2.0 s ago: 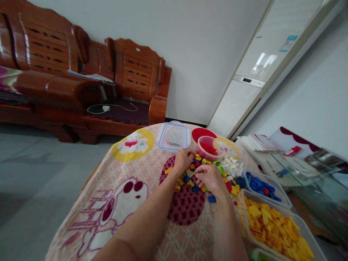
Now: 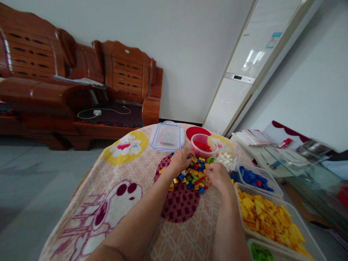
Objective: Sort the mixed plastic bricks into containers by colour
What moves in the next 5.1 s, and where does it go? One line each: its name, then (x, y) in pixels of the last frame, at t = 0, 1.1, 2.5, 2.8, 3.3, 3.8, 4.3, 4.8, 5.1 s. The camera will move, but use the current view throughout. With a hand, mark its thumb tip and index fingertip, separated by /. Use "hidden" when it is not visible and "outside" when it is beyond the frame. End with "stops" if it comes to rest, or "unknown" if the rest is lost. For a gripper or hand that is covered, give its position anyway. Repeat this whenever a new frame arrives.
left hand: (191, 158)/(195, 157) (187, 154)/(189, 155) (188, 153)/(189, 154) (188, 153)/(189, 155) (188, 154)/(189, 155) (188, 157)/(190, 156) (203, 175)/(209, 170) (208, 203)/(214, 198) (208, 203)/(215, 195)
right hand: (206, 169)/(205, 174) (231, 158)/(232, 160) unknown

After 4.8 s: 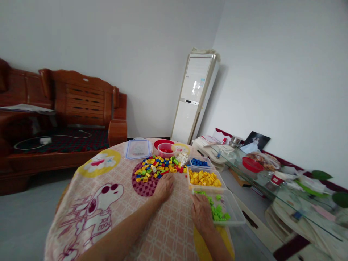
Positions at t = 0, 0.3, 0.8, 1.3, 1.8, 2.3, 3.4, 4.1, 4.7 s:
left hand: (172, 184)/(176, 181) (172, 184)/(176, 178) (172, 189)/(175, 187) (157, 169)/(154, 163) (151, 170)/(148, 164) (158, 172)/(155, 164) (160, 174)/(158, 167) (160, 174)/(158, 168) (162, 177)/(160, 168)
right hand: (195, 204)/(189, 196) (195, 203)/(189, 195) (195, 204)/(190, 196) (195, 204)/(191, 196) (195, 204)/(190, 196) (195, 205)/(191, 197) (196, 205)/(192, 196) (195, 204)/(191, 197) (195, 208)/(193, 202)

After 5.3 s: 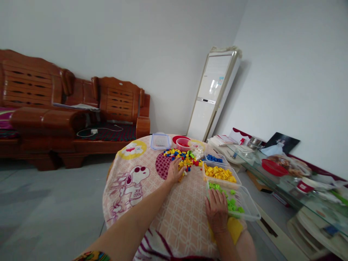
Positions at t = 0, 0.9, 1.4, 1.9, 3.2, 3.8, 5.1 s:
left hand: (183, 167)/(182, 160) (177, 168)/(181, 164) (181, 175)/(185, 172) (181, 173)/(182, 171) (178, 173)/(181, 172) (186, 180)/(188, 177) (185, 181)/(186, 181)

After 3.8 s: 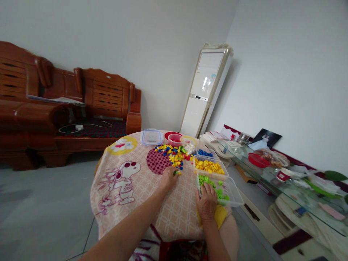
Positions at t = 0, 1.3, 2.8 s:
clear container of green bricks: (219, 189) (219, 189) (212, 187)
right hand: (199, 189)/(200, 188) (199, 189)/(200, 188) (190, 189)/(190, 184)

